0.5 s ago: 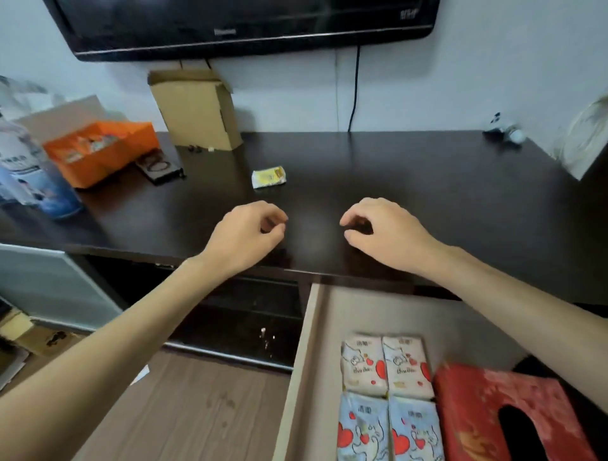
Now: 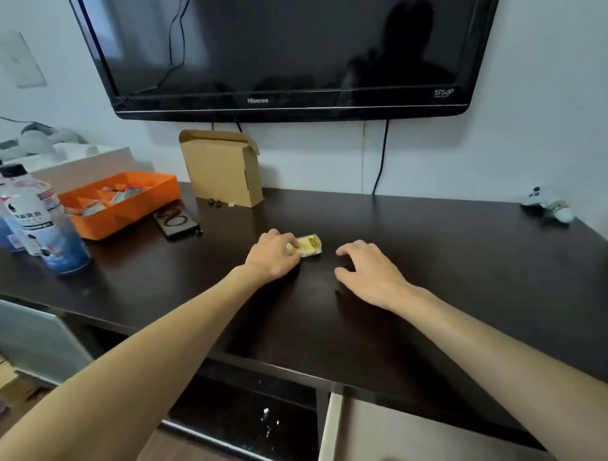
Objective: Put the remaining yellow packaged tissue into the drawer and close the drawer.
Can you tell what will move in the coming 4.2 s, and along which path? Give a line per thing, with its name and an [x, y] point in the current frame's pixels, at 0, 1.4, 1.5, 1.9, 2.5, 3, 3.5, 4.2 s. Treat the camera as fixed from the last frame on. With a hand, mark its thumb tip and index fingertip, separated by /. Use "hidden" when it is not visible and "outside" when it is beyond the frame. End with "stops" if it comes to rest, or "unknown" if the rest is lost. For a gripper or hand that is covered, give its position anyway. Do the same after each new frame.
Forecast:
small yellow tissue pack: [305, 246] [381, 372] [395, 407] outside outside outside hidden hidden
wooden drawer with silver-edged front: [427, 442] [427, 442] [427, 442] [427, 442] outside outside outside [497, 442]
left hand: [299, 254]/[296, 247] outside outside outside unknown
right hand: [339, 266]/[338, 249] [391, 388]/[401, 364] [400, 424]/[417, 403] outside unknown

